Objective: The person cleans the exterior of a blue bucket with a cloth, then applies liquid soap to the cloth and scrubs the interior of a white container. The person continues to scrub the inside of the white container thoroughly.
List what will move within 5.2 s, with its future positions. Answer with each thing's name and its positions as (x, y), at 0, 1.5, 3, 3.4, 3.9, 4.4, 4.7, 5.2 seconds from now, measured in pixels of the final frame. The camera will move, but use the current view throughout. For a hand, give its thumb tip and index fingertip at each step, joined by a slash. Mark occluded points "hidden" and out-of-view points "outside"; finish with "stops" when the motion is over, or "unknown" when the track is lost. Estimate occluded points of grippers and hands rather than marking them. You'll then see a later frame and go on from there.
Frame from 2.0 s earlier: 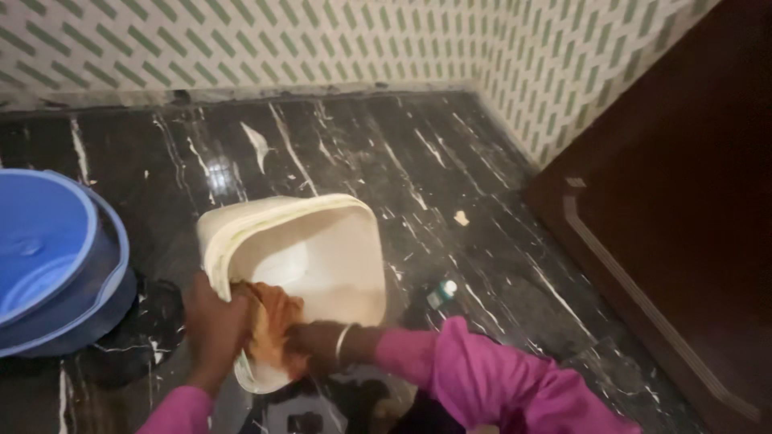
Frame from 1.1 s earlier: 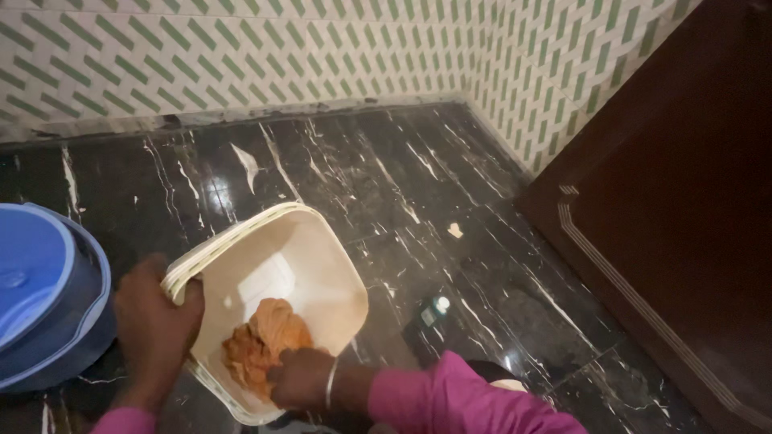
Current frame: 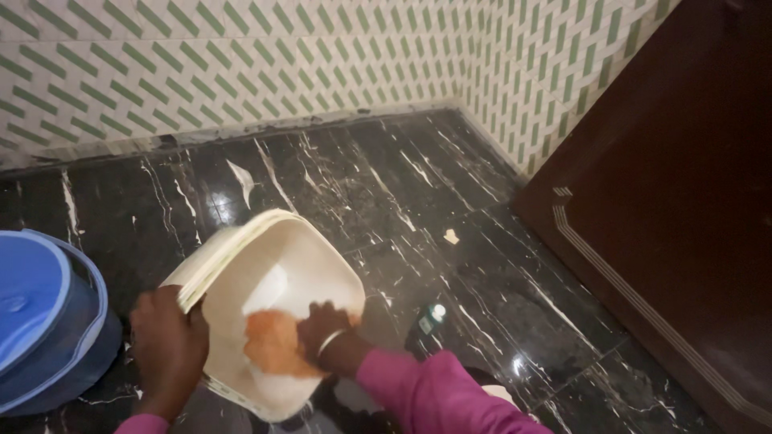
white square plastic container: (268, 310) (257, 275) (255, 311) (264, 322) stops
orange cloth: (282, 341) (272, 323) (290, 316) (228, 391) (280, 318) (236, 377) (265, 323) (237, 361)
left hand: (198, 306)/(180, 290) (197, 311)/(174, 318) (193, 306)/(166, 325) (199, 312)/(174, 331) (213, 315)/(185, 325) (212, 314)/(189, 330) (212, 315)/(187, 327) (204, 320)/(186, 328)
right hand: (297, 352)/(305, 337) (278, 360)/(256, 339) (319, 335)/(315, 319) (216, 373)/(207, 340) (310, 330)/(298, 308) (222, 360)/(216, 343) (287, 348)/(281, 319) (218, 366)/(215, 356)

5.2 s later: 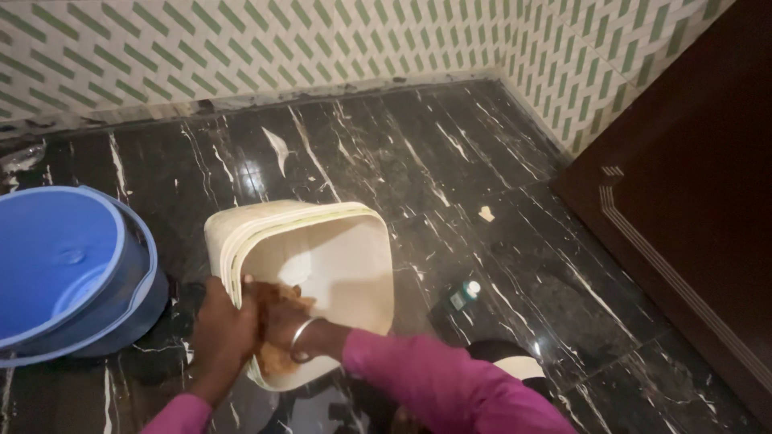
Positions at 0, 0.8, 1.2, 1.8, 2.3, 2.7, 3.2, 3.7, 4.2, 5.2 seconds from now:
white square plastic container: (304, 287) (293, 271) (293, 268) (299, 293) (307, 284) (309, 287) (311, 276) (318, 271) (327, 278) (311, 273)
orange cloth: (275, 323) (287, 326) (287, 317) (293, 329) (293, 337) (295, 338) (277, 336) (307, 303) (286, 314) (309, 301)
left hand: (250, 283)/(232, 289) (229, 272)/(209, 281) (234, 273)/(205, 274) (249, 263)/(226, 256) (273, 276)/(248, 260) (277, 281)/(256, 263) (258, 279)/(233, 275) (248, 274)/(229, 284) (258, 277)/(239, 283) (243, 276)/(225, 290)
right hand: (258, 327)/(255, 318) (284, 379)/(260, 352) (289, 379)/(275, 354) (311, 401)/(303, 384) (284, 335)/(267, 308) (319, 369)/(317, 346) (272, 336)/(262, 321) (322, 332)/(315, 308) (308, 341)/(285, 324) (336, 325)/(323, 293)

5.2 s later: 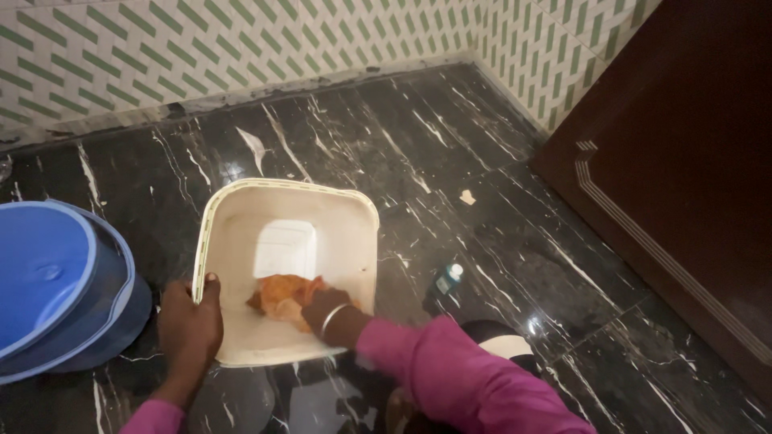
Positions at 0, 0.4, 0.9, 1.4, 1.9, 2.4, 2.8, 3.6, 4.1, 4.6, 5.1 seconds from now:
white square plastic container: (286, 270) (286, 270) (286, 269) (269, 289) (288, 295) (299, 302) (298, 299) (296, 290) (300, 300) (301, 296) (294, 294)
orange cloth: (287, 299) (254, 320) (256, 315) (261, 337) (279, 314) (265, 330) (285, 306) (295, 323) (268, 339) (273, 334) (256, 358)
left hand: (214, 279)/(197, 294) (211, 278)/(193, 293) (226, 281)/(194, 284) (190, 271)/(172, 283) (212, 273)/(197, 281) (226, 276)/(205, 281) (232, 275)/(213, 284) (226, 270)/(209, 279) (230, 272)/(212, 279) stops
right hand: (317, 320)/(302, 289) (235, 358)/(227, 334) (271, 357)/(246, 347) (256, 389)/(232, 356) (294, 348)/(278, 310) (246, 370)/(239, 343) (314, 333)/(324, 284) (320, 356)/(322, 345) (265, 386)/(236, 361) (278, 375)/(259, 360) (271, 354)/(242, 333)

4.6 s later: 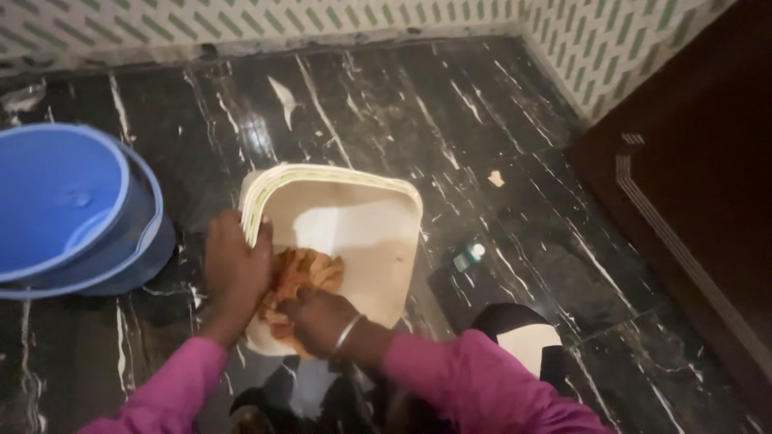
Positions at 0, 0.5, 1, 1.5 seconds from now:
white square plastic container: (330, 253) (325, 250) (315, 243) (314, 239)
orange cloth: (298, 287) (281, 308) (317, 279) (289, 281)
left hand: (268, 223)/(248, 221) (264, 224)/(245, 223) (246, 224)/(231, 229) (247, 219)/(230, 228)
right hand: (299, 327)/(282, 310) (296, 306)/(270, 282) (308, 321)/(296, 303) (295, 308)/(296, 286)

